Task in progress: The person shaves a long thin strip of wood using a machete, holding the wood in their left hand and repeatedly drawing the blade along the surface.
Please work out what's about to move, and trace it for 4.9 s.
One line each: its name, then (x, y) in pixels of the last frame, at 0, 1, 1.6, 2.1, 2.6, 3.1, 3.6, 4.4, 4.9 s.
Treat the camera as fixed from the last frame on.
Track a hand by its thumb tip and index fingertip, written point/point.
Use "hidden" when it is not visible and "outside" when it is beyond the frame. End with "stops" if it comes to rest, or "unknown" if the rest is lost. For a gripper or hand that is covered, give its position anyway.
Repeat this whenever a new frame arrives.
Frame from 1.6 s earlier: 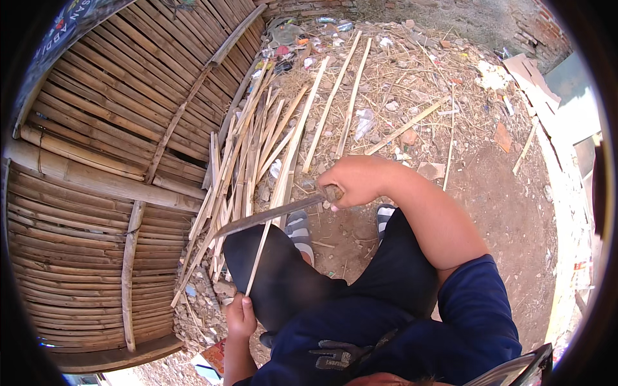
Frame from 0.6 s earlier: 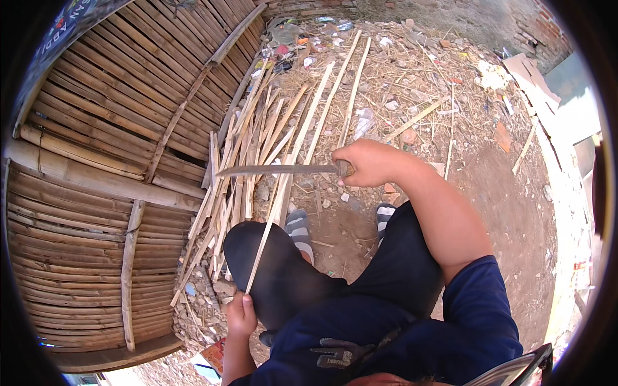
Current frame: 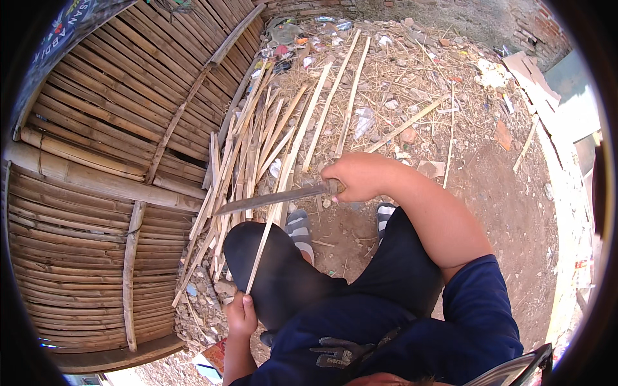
machete: (288, 195) (306, 121) (324, 103) (331, 96) (342, 90) (323, 117) (350, 94) (354, 90) (332, 118)
long thin pale wood strip: (287, 169) (281, 166) (289, 170) (288, 169) (290, 178) stops
left hand: (248, 295)/(247, 306) (247, 294)/(248, 304) (249, 294)/(248, 305) (247, 294)/(247, 304) (235, 302)/(244, 317) (237, 305)/(244, 318) (242, 304)/(243, 315) (245, 304)/(243, 314) (248, 305)/(246, 313)
right hand: (341, 198)/(333, 178) (351, 161)/(351, 143) (359, 142)/(362, 125) (359, 141)/(363, 128) (371, 130)/(374, 119) (373, 139)/(370, 124) (386, 134)/(385, 118) (390, 130)/(390, 110) (384, 144)/(383, 128)

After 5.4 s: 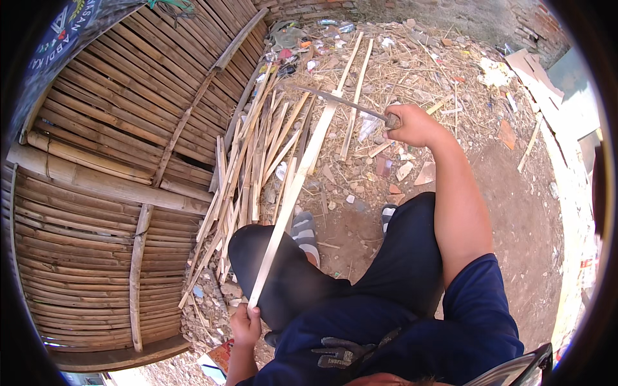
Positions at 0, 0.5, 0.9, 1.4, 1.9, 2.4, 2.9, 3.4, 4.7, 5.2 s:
machete: (351, 104) (354, 102) (331, 128) (324, 139) (309, 166) (304, 175) (305, 171) (308, 165) (314, 146) (319, 135)
right hand: (385, 141)/(385, 126) (389, 136)/(389, 119) (375, 154)/(373, 137) (372, 161)/(371, 144) (360, 176)/(355, 156) (358, 178)/(355, 160) (358, 178)/(357, 160) (359, 176)/(357, 158) (367, 158)/(366, 143) (368, 156)/(368, 141)

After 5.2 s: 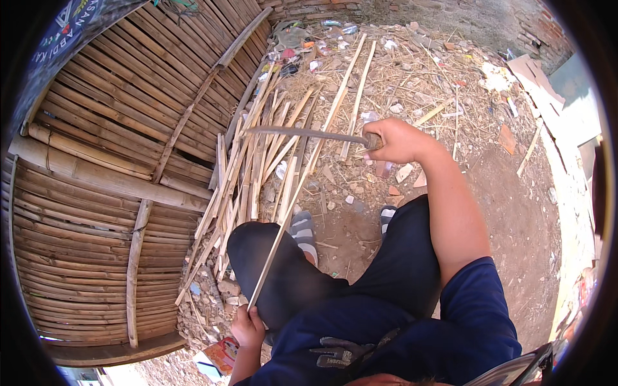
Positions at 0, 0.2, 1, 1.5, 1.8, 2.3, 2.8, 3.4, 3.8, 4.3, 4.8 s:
machete: (323, 134) (345, 102) (350, 97) (347, 103) (326, 125) (335, 111) (329, 122) (326, 124) (344, 97) (338, 108) (323, 127)
right hand: (370, 157)/(371, 142) (380, 140)/(381, 125) (379, 139)/(381, 124) (378, 142)/(378, 124) (373, 153)/(376, 138) (375, 149)/(376, 134) (369, 154)/(371, 140) (369, 155)/(368, 137) (378, 140)/(380, 125) (375, 144)/(377, 130) (372, 156)/(369, 137)

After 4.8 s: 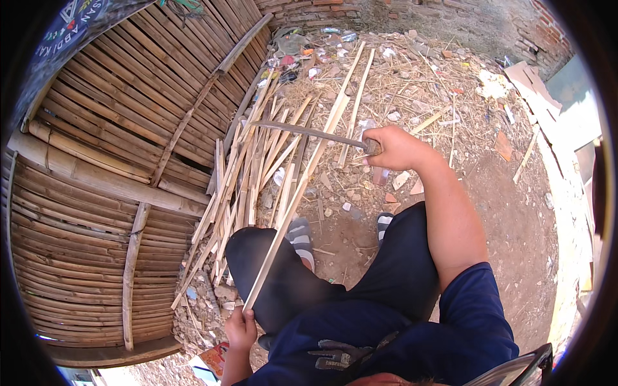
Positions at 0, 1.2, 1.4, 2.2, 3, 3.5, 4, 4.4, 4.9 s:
machete: (323, 134) (340, 115) (315, 158) (334, 122) (345, 111) (346, 106) (352, 98) (368, 91) (340, 98)
right hand: (370, 163)/(368, 145) (375, 152)/(374, 135) (365, 171)/(367, 157) (370, 155)/(372, 139) (376, 149)/(375, 132) (380, 144)/(384, 131) (375, 139)/(379, 119) (384, 130)/(391, 117) (372, 143)/(377, 130)

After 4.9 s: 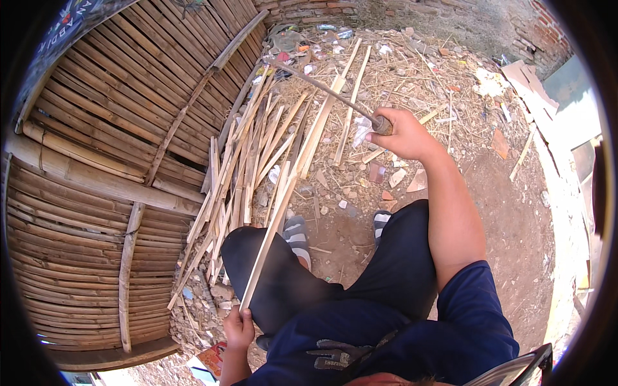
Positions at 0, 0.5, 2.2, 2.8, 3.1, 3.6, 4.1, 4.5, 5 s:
machete: (336, 95) (322, 126) (310, 140) (316, 130) (303, 164) (317, 139) (333, 114) (325, 130) (325, 123)
right hand: (369, 140)/(374, 128) (367, 154)/(369, 141) (353, 166)/(354, 150) (357, 163)/(358, 146) (352, 181)/(353, 163) (361, 170)/(361, 153) (367, 156)/(367, 138) (365, 162)/(366, 147) (363, 163)/(365, 147)

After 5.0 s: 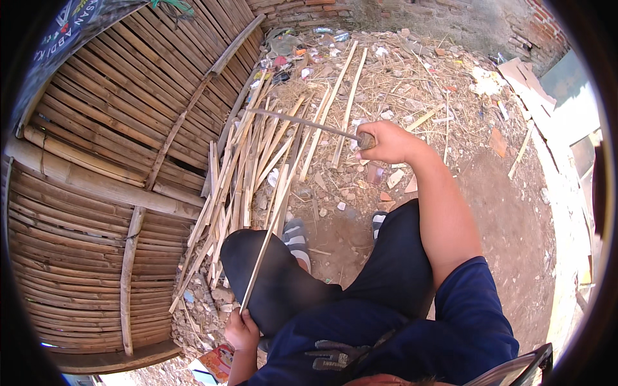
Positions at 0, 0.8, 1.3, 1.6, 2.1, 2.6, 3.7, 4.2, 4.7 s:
machete: (319, 125) (387, 69) (398, 74) (398, 81) (389, 85) (370, 87) (330, 103) (267, 225) (267, 225)
long thin pale wood strip: (286, 190) (257, 127) (346, 108) stops
long thin tan wood strip: hidden hidden hidden hidden hidden (223, 183) (217, 176) (266, 174) (269, 178)
left hand: (244, 311)/(242, 311) (234, 246)/(231, 243) (251, 157)/(232, 142) (235, 243)/(226, 239) (255, 252)/(245, 246) (239, 248)/(231, 245) (211, 289)/(211, 288) (247, 307)/(253, 315) (253, 307)/(254, 313)
right hand: (357, 164)/(359, 148) (393, 115)/(401, 109) (399, 119)/(407, 117) (394, 121)/(402, 121) (385, 119)/(394, 120) (373, 123)/(381, 121) (351, 143)/(357, 130) (312, 221)/(308, 204) (314, 208)/(311, 195)

